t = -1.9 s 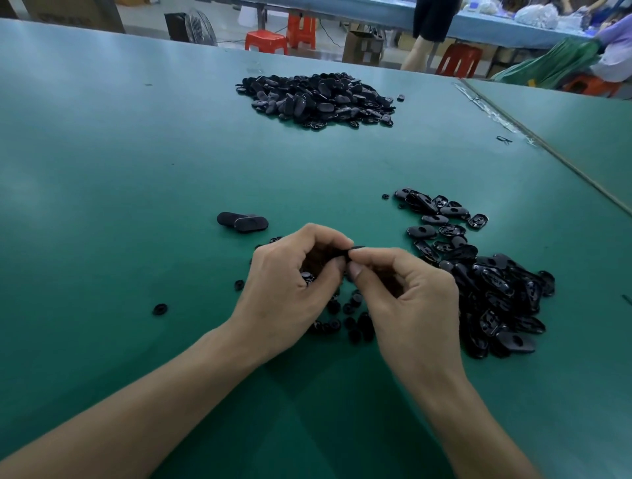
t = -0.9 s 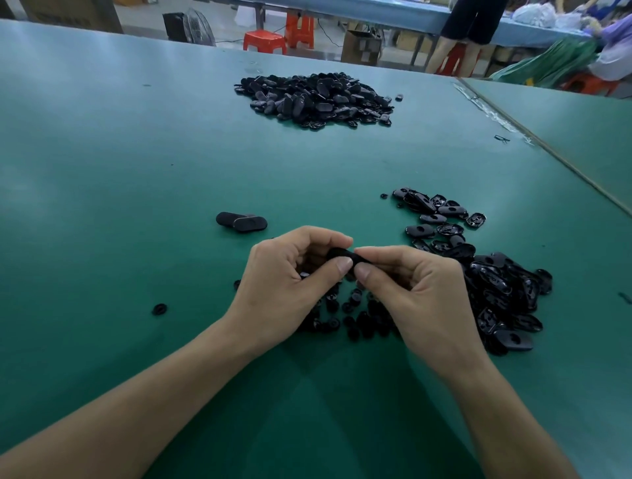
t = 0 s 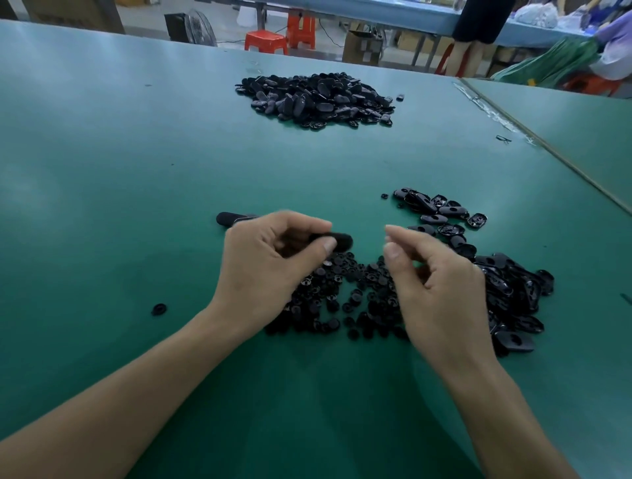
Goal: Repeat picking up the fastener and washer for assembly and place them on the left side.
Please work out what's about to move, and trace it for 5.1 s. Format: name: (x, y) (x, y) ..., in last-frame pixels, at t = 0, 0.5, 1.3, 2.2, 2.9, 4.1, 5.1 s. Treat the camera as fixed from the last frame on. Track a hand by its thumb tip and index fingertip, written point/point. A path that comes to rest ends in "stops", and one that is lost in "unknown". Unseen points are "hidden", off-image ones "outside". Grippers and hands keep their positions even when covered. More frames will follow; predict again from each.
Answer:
black oval plastic fastener: (332, 241) (237, 218) (245, 227) stops
black oval plastic fastener: hidden hidden (363, 258) (349, 253) (332, 242) (339, 252) (346, 257)
left hand: (333, 240)/(331, 224) (249, 212)/(250, 205) (344, 239)/(315, 272) (335, 248)/(338, 235) (324, 241)/(327, 223) (335, 255)/(342, 237) (339, 262)/(351, 246)
right hand: (390, 246)/(384, 227) (420, 273)/(426, 260) (362, 260)/(361, 241) (360, 259)/(360, 247) (326, 289)/(336, 267) (353, 259)/(351, 251) (350, 268)/(350, 262)

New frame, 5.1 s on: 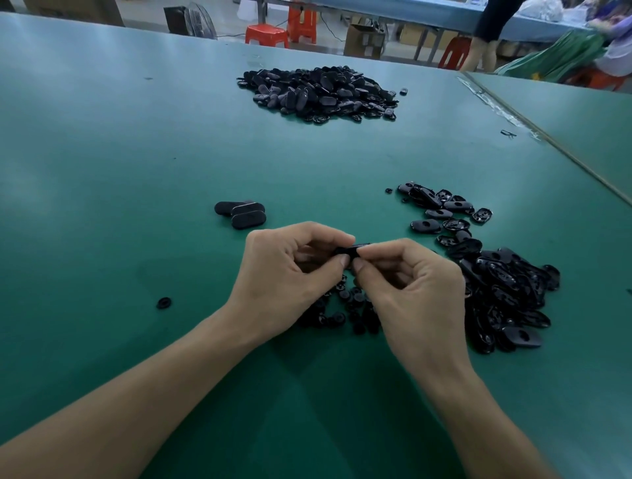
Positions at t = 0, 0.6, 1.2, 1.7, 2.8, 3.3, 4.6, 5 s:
black oval plastic fastener: (353, 250) (338, 246) (349, 253) (347, 255) (247, 207) stops
black oval plastic fastener: hidden hidden hidden hidden (402, 246) (350, 259) (277, 202) (320, 225)
left hand: (344, 256)/(357, 239) (344, 250)/(350, 234) (351, 259)/(351, 234) (348, 260)/(350, 242) (253, 190)/(250, 187) (345, 240)/(350, 240) (253, 192)/(268, 196) (307, 203)/(312, 212)
right hand: (355, 262)/(356, 256) (353, 259)/(348, 238) (356, 263)/(356, 256) (356, 260)/(353, 253) (416, 238)/(406, 234) (360, 256)/(350, 246) (357, 264)/(351, 252) (361, 255)/(351, 249)

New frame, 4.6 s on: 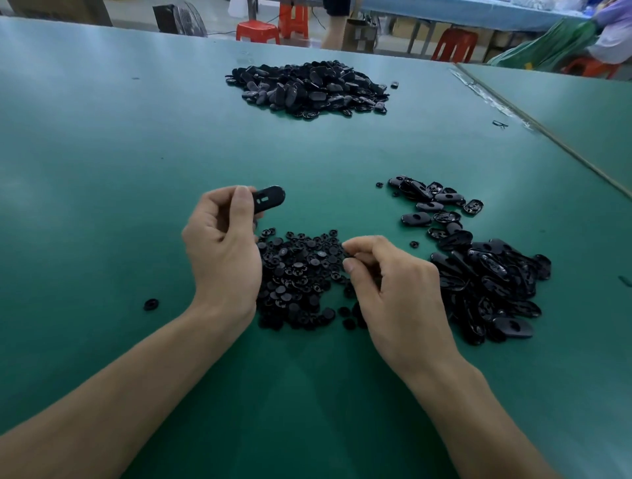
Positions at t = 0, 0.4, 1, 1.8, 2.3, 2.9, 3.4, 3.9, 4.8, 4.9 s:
black oval plastic fastener: (264, 200) (307, 221) (343, 236) (341, 241) (340, 242) (332, 242) (337, 249) (341, 249) (236, 200) (235, 206)
left hand: (239, 189)/(254, 193) (292, 199)/(298, 208) (331, 231)/(338, 227) (335, 246)/(348, 223) (334, 249)/(344, 229) (335, 248)/(343, 233) (338, 252)/(342, 231) (341, 251)/(343, 230) (237, 191)/(236, 182) (239, 199)/(236, 190)
right hand: (346, 259)/(340, 248) (349, 250)/(339, 244) (346, 247)/(343, 243) (350, 247)/(349, 247) (347, 248)/(346, 246) (343, 255)/(334, 243) (347, 255)/(344, 241) (351, 257)/(352, 254) (436, 266)/(431, 260) (429, 263)/(428, 256)

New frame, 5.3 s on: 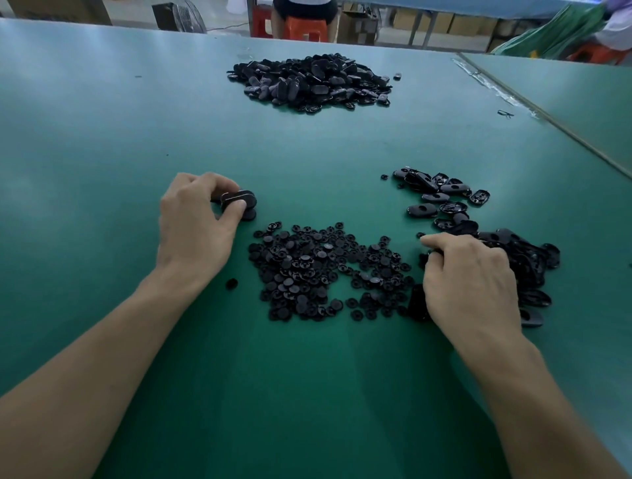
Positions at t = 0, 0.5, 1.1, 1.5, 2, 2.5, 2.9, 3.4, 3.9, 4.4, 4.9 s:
black oval plastic fastener: (238, 200) (244, 205) (254, 214) stops
black oval plastic fastener: hidden hidden (433, 255) (370, 246) (339, 236) (350, 234) (336, 220) (317, 208) (318, 211) (340, 227) (351, 233)
small round black washer: hidden hidden hidden hidden hidden hidden hidden (341, 269) (353, 256) (355, 235) (354, 238)
left hand: (239, 196)/(236, 184) (293, 203)/(276, 227) (217, 184)/(247, 216) (322, 204)/(317, 239) (336, 224)/(334, 222) (340, 231)/(347, 215) (326, 216)/(333, 205) (307, 205)/(310, 192) (310, 206)/(314, 193) (332, 223)/(338, 209) (344, 238)/(351, 219)
right hand: (436, 253)/(426, 231) (443, 255)/(445, 252) (425, 248)/(428, 241) (368, 233)/(374, 226) (344, 250)/(340, 228) (367, 232)/(364, 221) (358, 240)/(358, 226) (344, 271)/(336, 261) (356, 254)/(348, 256) (357, 240)/(353, 228) (353, 242)/(357, 239)

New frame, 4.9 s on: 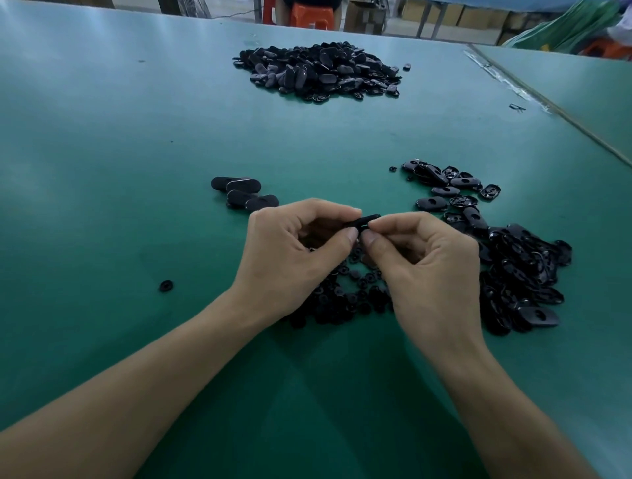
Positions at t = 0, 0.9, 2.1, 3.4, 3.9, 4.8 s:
black oval plastic fastener: (361, 222) (347, 221) (357, 233) (244, 183) (251, 203) (251, 203)
black oval plastic fastener: hidden hidden hidden hidden (365, 237) (341, 213)
left hand: (353, 228)/(361, 209) (351, 231)/(354, 212) (356, 241)/(358, 221) (250, 177)/(246, 171) (352, 227)/(358, 222) (330, 210)/(334, 197)
right hand: (362, 233)/(367, 230) (355, 241)/(350, 222) (363, 240)/(363, 234) (461, 215)/(452, 225) (373, 232)/(369, 227) (353, 258)/(352, 262)

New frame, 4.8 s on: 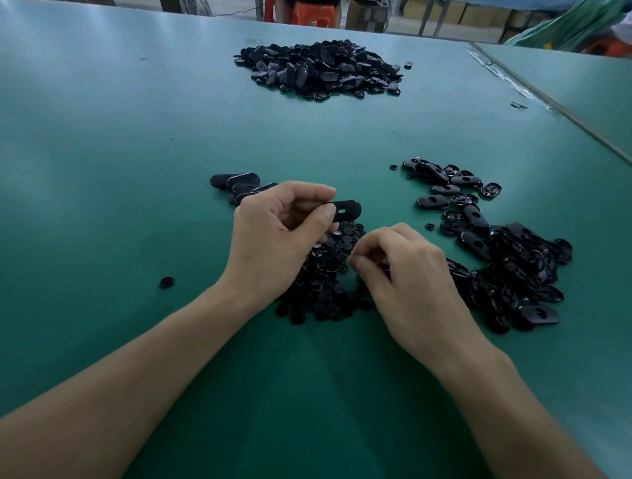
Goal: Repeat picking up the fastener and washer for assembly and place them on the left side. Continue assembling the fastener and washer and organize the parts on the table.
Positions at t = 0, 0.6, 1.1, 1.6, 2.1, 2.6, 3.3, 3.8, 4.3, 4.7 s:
black oval plastic fastener: (341, 210) (353, 224) (357, 231) (350, 227) (351, 231) (351, 233) (349, 236) (355, 231) (357, 225) (349, 218)
small round black washer: (352, 260) (367, 228) (363, 234) (360, 233) (361, 235) (362, 235) (361, 238) (361, 235) (361, 232) (383, 222)
left hand: (330, 207)/(334, 195) (346, 227)/(351, 212) (357, 241)/(365, 222) (353, 233)/(362, 214) (355, 236)/(365, 219) (354, 241)/(366, 220) (349, 238)/(352, 225) (355, 236)/(354, 215) (352, 236)/(355, 219) (340, 227)/(343, 211)
right hand: (353, 256)/(352, 259) (369, 230)/(361, 219) (361, 239)/(362, 233) (357, 240)/(355, 231) (364, 237)/(355, 226) (365, 237)/(354, 230) (367, 243)/(358, 238) (365, 239)/(363, 219) (364, 237)/(360, 233) (383, 224)/(370, 215)

